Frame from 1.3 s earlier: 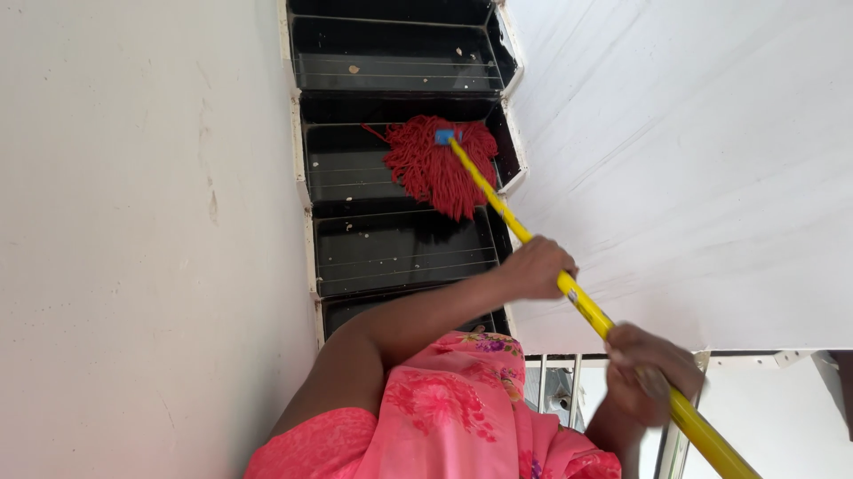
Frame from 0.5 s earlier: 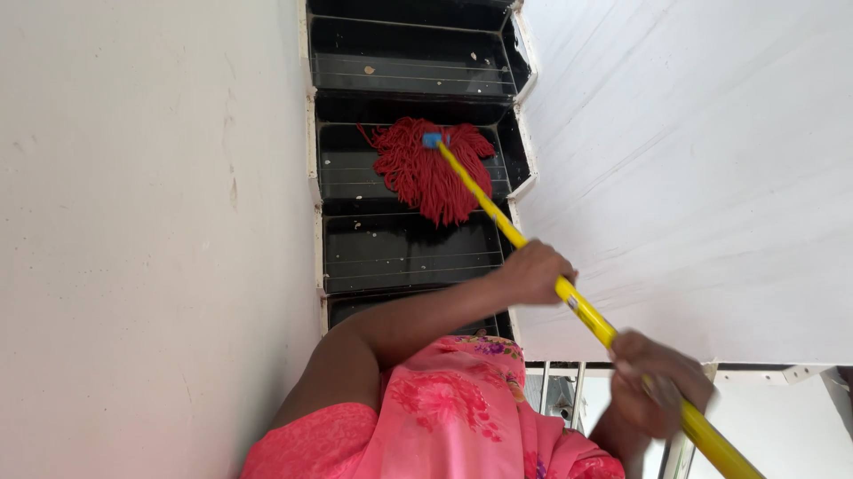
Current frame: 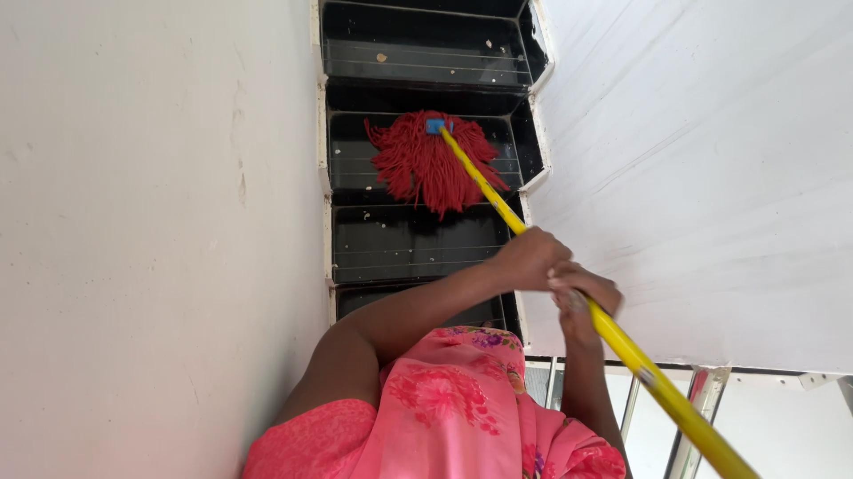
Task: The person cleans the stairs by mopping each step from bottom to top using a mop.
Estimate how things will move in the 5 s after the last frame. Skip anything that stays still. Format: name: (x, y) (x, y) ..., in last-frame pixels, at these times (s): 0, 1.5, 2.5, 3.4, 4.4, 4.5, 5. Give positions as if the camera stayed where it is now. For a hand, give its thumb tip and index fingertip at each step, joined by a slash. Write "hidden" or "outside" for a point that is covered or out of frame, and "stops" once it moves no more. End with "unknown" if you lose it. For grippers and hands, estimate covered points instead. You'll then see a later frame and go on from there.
red string mop with yellow handle: (496, 201) (467, 203) (482, 193) (502, 106) (459, 159) (468, 167) (510, 197)
left hand: (563, 282)/(553, 271) (548, 262)/(526, 270) (555, 256)/(529, 260) (571, 70)/(557, 80) (445, 194)/(437, 206) (463, 203)/(452, 213) (505, 262)/(495, 267)
right hand: (570, 291)/(558, 286) (564, 298)/(547, 300) (552, 292)/(542, 293) (599, 3)/(588, 21) (423, 252)/(433, 244) (433, 273)/(445, 263) (503, 352)/(500, 343)

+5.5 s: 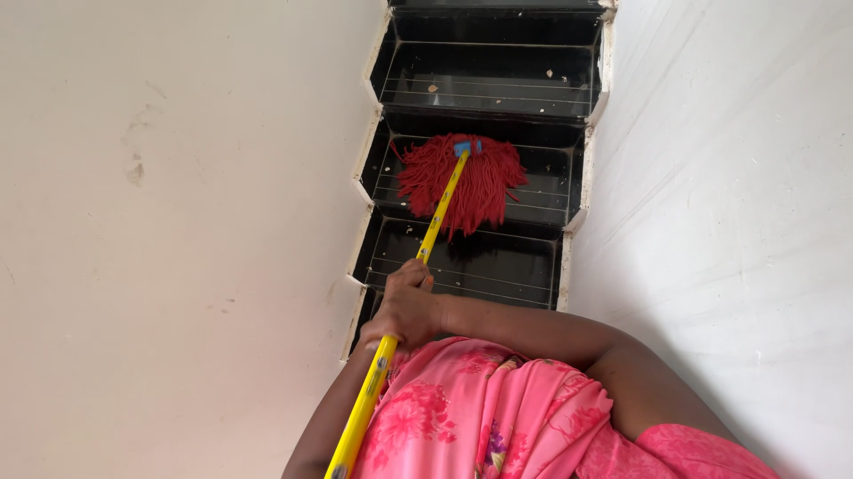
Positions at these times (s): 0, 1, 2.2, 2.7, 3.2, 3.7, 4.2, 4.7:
red string mop with yellow handle: (433, 230) (440, 207) (435, 218) (440, 220) (459, 200) (459, 215) (465, 216) (451, 214)
left hand: (433, 281)/(421, 285) (422, 257)/(413, 266) (393, 259)/(397, 278) (406, 267)/(397, 285) (431, 244)/(427, 258) (388, 235)/(394, 260) (403, 254)/(408, 273) (402, 264)/(407, 282)
right hand: (368, 353)/(373, 346) (418, 251)/(402, 228) (393, 268)/(396, 261) (400, 276)/(404, 268) (419, 251)/(423, 247) (395, 260)/(402, 251) (412, 271)/(413, 265) (405, 277)/(389, 268)

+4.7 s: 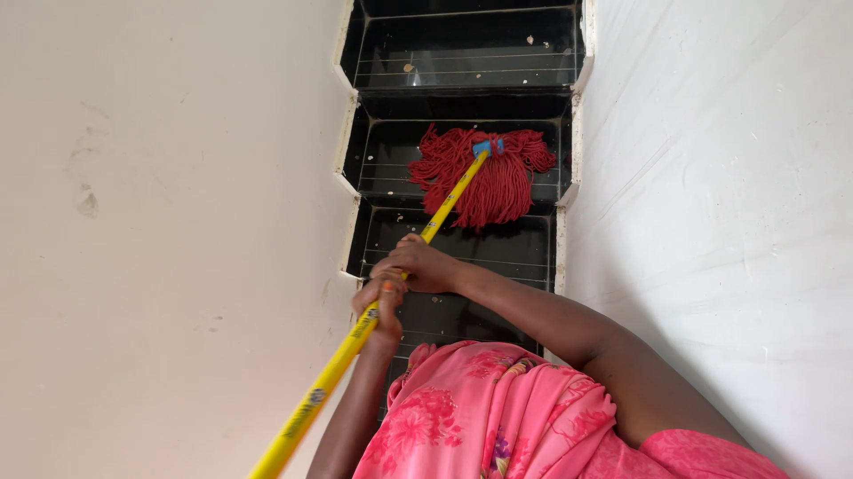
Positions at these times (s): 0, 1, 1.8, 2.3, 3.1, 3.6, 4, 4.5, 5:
red string mop with yellow handle: (439, 218) (402, 225) (367, 215) (371, 244) (383, 230) (376, 189) (398, 224) (410, 196) (451, 192)
left hand: (389, 284)/(397, 301) (379, 299)/(383, 309) (358, 265)/(364, 268) (369, 312)/(368, 322) (394, 304)/(391, 317) (379, 257)/(376, 269) (402, 317)/(395, 329) (414, 283)/(408, 294) (447, 279)/(434, 286)
right hand: (396, 288)/(378, 282) (387, 293)/(373, 252) (391, 298)/(370, 252) (387, 304)/(361, 265) (398, 289)/(376, 269) (389, 246)/(373, 229) (398, 284)/(391, 267) (400, 255)/(403, 245) (430, 240)/(439, 236)

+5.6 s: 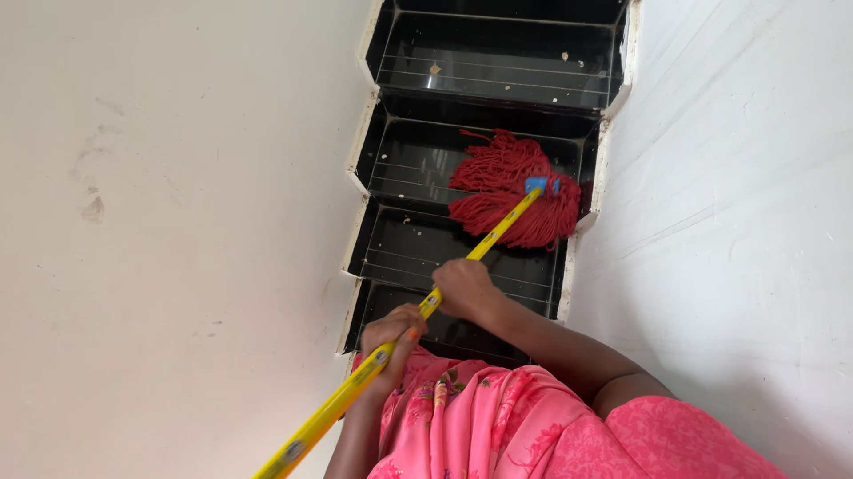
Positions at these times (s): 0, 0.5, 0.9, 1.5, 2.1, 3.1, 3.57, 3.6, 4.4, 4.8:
red string mop with yellow handle: (485, 245) (480, 250) (413, 217) (414, 222) (479, 222) (448, 206) (416, 240) (413, 243) (377, 244) (377, 198)
left hand: (418, 334)/(409, 346) (374, 385)/(374, 375) (401, 388)/(386, 385) (323, 440)/(331, 444) (371, 400)/(371, 413) (364, 389)/(365, 401) (353, 460)/(339, 465) (345, 462)/(336, 466) (351, 457)/(345, 470) (343, 346)/(351, 362)
right hand: (439, 294)/(447, 289) (419, 287)/(429, 286) (378, 266)/(392, 262) (381, 272)/(396, 269) (439, 266)/(450, 265) (403, 256)/(414, 253) (378, 298)/(380, 295) (376, 300)/(377, 296) (356, 304)/(349, 297) (358, 245)/(352, 240)

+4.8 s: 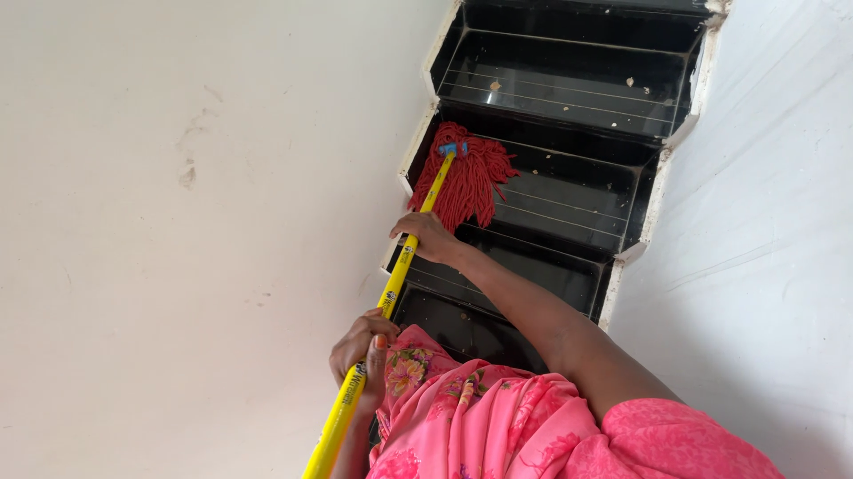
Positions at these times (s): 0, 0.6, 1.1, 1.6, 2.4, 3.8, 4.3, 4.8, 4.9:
red string mop with yellow handle: (428, 204) (433, 223) (452, 245) (489, 215) (530, 226) (516, 219) (478, 238) (449, 225) (431, 238)
left hand: (384, 335)/(388, 353) (374, 377)/(379, 385) (363, 449)/(359, 453) (409, 361)/(410, 375) (423, 350)/(423, 369) (417, 349)/(418, 370) (384, 418)/(387, 429) (370, 384)/(377, 396) (361, 417)/(370, 427)
right hand: (400, 247)/(395, 241) (406, 266)/(407, 263) (410, 298)/(417, 295) (448, 255)/(456, 255) (479, 261)/(492, 266) (464, 259)/(477, 263) (430, 286)/(439, 285) (410, 272)/(412, 270) (397, 288)/(398, 285)

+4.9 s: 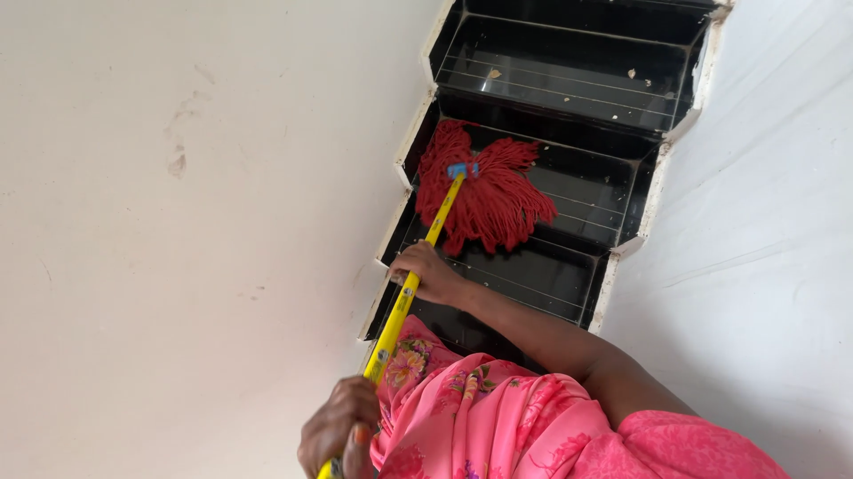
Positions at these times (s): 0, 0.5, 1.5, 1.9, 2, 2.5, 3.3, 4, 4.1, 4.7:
red string mop with yellow handle: (435, 230) (430, 194) (435, 198) (452, 237) (454, 227) (480, 231) (518, 239) (530, 243) (525, 251) (551, 225)
left hand: (366, 415)/(373, 424) (390, 335)/(395, 344) (389, 345)/(391, 357) (358, 433)/(361, 440) (361, 397)/(367, 410) (367, 402)/(373, 415) (360, 388)/(367, 412) (359, 372)/(366, 394) (330, 382)/(340, 406) (413, 342)/(416, 365)
right hand: (398, 281)/(399, 278) (408, 237)/(401, 231) (410, 242)/(410, 237) (411, 280)/(422, 279) (416, 266)/(425, 266) (433, 275)/(446, 275) (454, 278)/(473, 282) (465, 276)/(480, 280) (455, 283)/(472, 288) (484, 257)/(501, 262)

